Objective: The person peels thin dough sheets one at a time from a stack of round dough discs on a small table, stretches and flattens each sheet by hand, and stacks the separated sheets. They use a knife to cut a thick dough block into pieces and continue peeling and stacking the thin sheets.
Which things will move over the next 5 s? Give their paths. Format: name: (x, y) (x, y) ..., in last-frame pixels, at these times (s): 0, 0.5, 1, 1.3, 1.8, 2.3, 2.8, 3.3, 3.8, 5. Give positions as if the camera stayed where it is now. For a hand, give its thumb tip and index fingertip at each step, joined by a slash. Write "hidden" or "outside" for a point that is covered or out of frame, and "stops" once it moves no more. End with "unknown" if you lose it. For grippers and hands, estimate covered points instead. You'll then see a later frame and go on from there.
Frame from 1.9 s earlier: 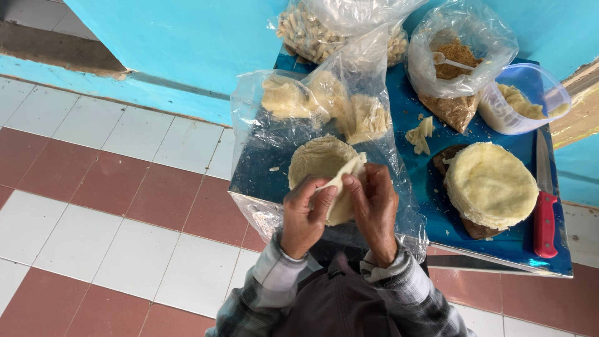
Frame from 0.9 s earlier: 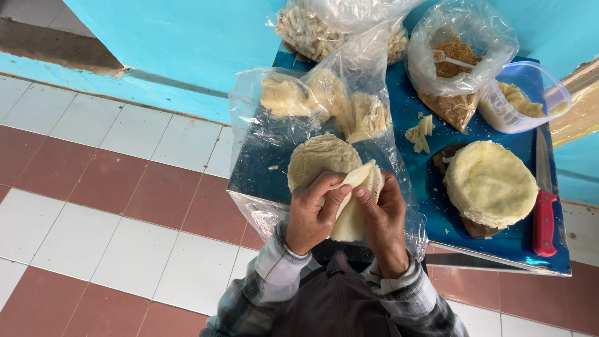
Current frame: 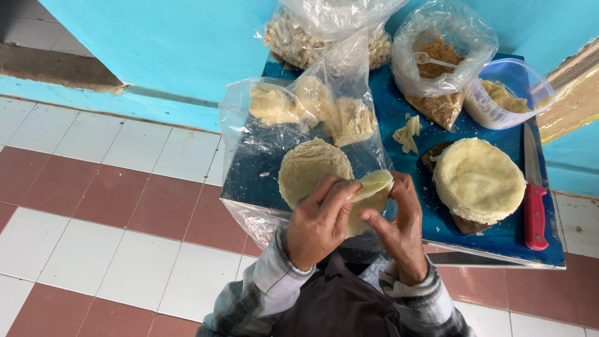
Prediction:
bunch of round dough sheets: (367, 198) (351, 212) (354, 195) (342, 195) (310, 192) (302, 183) (302, 184) (306, 190) (313, 191) (306, 199)
left hand: (353, 198)/(355, 185) (332, 185)/(333, 180) (335, 179)/(333, 174) (307, 177)/(307, 176) (291, 176)/(289, 161) (309, 211)/(307, 201) (308, 210)/(305, 207) (296, 200)/(293, 188) (310, 204)/(310, 198) (311, 191)/(313, 183)
right hand: (358, 208)/(375, 184) (377, 198)/(376, 194) (344, 220)/(341, 208) (359, 212)/(356, 197) (321, 187)/(320, 180) (322, 179)/(323, 165) (317, 180)/(317, 165) (346, 183)/(345, 168) (322, 209)/(326, 197) (318, 192)/(320, 187)

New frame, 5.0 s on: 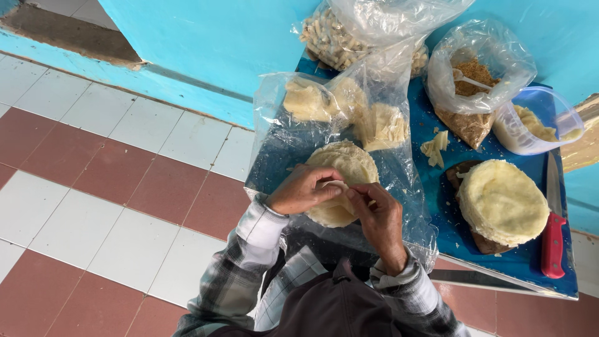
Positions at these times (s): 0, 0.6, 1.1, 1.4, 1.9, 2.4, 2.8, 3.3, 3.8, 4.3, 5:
left hand: (342, 191)/(343, 184) (340, 180)/(348, 178) (343, 189)/(354, 179) (342, 194)/(354, 176) (343, 196)/(354, 174) (348, 184)/(354, 175) (345, 183)/(354, 172) (347, 180)/(354, 170) (348, 174)/(355, 165) (324, 180)/(330, 172) (344, 179)/(338, 146)
right hand: (348, 193)/(350, 188) (349, 199)/(351, 190) (340, 199)/(354, 191) (352, 197)/(354, 191) (345, 196)/(348, 192) (343, 198)/(354, 192) (351, 203)/(352, 188) (351, 221)/(341, 202) (347, 222)/(342, 207) (354, 197)/(355, 187) (369, 187)/(369, 181)

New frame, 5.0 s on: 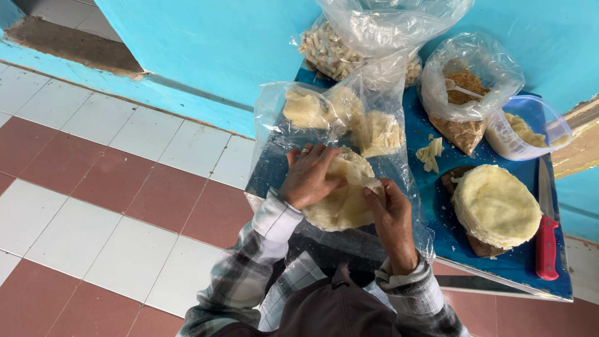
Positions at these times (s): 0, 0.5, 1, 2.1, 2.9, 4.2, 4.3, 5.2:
bunch of round dough sheets: (341, 197) (348, 209) (351, 215) (344, 227) (335, 186) (310, 179) stops
single thin dough sheet: hidden hidden hidden (384, 226) (419, 206) (510, 251) (520, 228) (507, 204)
left hand: (342, 184)/(336, 152) (357, 190)/(356, 185) (355, 197)/(358, 191) (332, 208)/(341, 209) (298, 177)/(305, 175) (487, 234)/(492, 233) (496, 209)/(499, 206) (484, 192)/(469, 165)
right hand: (367, 191)/(367, 185) (355, 199)/(370, 193) (356, 203)/(365, 195) (381, 206)/(384, 205) (445, 194)/(451, 193) (552, 251)/(546, 247) (563, 232)/(557, 230) (551, 215)/(567, 209)

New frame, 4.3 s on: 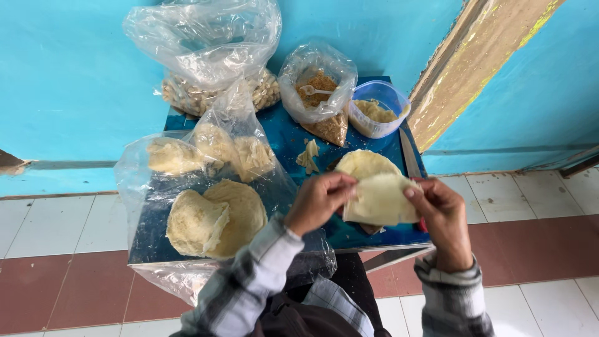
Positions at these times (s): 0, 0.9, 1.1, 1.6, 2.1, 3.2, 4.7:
red-handled knife: (414, 173) (413, 174) (413, 174) (407, 191) (382, 200) (378, 192) (416, 266)
single thin dough sheet: (382, 199) (367, 182) (367, 182) hidden hidden hidden hidden
left hand: (353, 192)/(357, 188) (347, 178)/(329, 159) (348, 186)/(323, 163) (350, 187)/(327, 162) (343, 190)/(327, 167) (355, 198)/(369, 176) (357, 199)/(375, 177)
right hand: (409, 191)/(407, 191) (405, 178)/(415, 169) (408, 194)/(417, 175) (415, 206)/(417, 185) (394, 219)/(385, 185) (402, 213)/(383, 178) (442, 302)/(425, 255)

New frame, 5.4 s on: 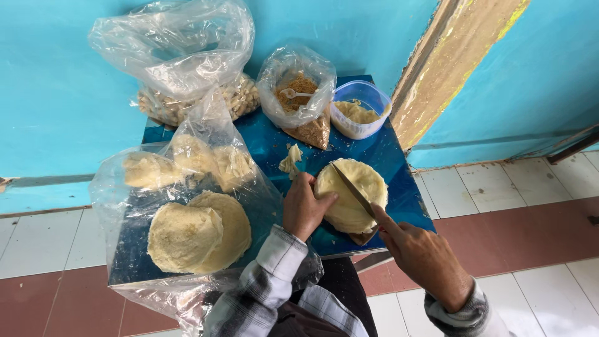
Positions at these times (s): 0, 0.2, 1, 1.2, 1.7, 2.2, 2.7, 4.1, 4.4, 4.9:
red-handled knife: (370, 211) (369, 206) (465, 274) (425, 198) (391, 202) (371, 218) (387, 237) (397, 185) (394, 185) (422, 198)
thick stack of dough sheets: (351, 195) (351, 195) (351, 195) (351, 195) (351, 195) (351, 195) (351, 195) (351, 195) (351, 195) (372, 195)
half-round stack of dough sheets: hidden hidden hidden hidden hidden hidden hidden (307, 206) (271, 208) (268, 204)
left hand: (336, 195)/(314, 181) (336, 195)/(315, 179) (335, 196)/(312, 187) (334, 197)/(315, 187) (331, 205)/(310, 191) (327, 207)/(310, 193) (328, 203)/(312, 191) (300, 199)/(309, 185) (265, 188)/(266, 178) (359, 183)/(351, 170)
right hand: (381, 236)/(375, 200) (385, 232)/(375, 196) (478, 301)/(461, 260) (430, 228)/(429, 194) (402, 231)/(401, 200) (392, 250)/(382, 215) (432, 278)/(404, 239) (402, 204)/(409, 180) (400, 207)/(405, 184) (429, 219)/(433, 199)

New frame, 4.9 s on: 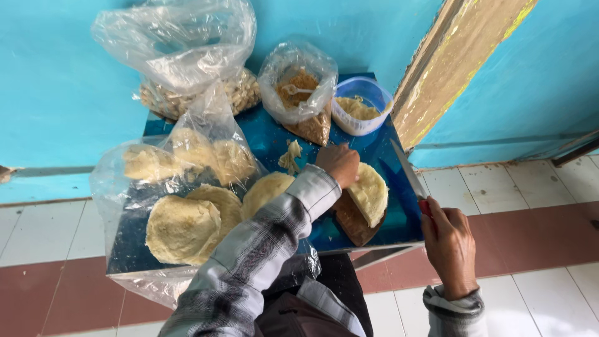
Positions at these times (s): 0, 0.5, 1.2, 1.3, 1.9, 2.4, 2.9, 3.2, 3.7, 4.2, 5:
red-handled knife: (420, 197) (439, 207) (434, 193) (427, 198) (371, 173) (322, 161) (379, 164) (383, 168) (371, 209) (367, 210) (357, 198)
thick stack of dough sheets: (370, 193) (377, 195) (398, 182) (412, 186) (342, 206) (319, 196) (353, 191) (351, 193) (353, 192) stops
left hand: (358, 180)/(350, 167) (373, 180)/(371, 155) (395, 181)/(392, 155) (404, 183)/(400, 156) (345, 217)/(363, 171) (319, 187)/(328, 155) (349, 196)/(335, 187) (343, 194)/(325, 179) (337, 191)/(325, 188) (345, 204)/(368, 184) (343, 210)/(365, 187)
right hand: (426, 218)/(431, 198) (443, 227)/(450, 208) (421, 203)/(407, 189) (432, 209)/(397, 197) (366, 207)/(372, 194) (336, 187)/(342, 172) (369, 184)/(379, 182) (373, 185)/(387, 172) (394, 243)/(382, 205) (392, 250)/(377, 207) (374, 229)/(366, 190)

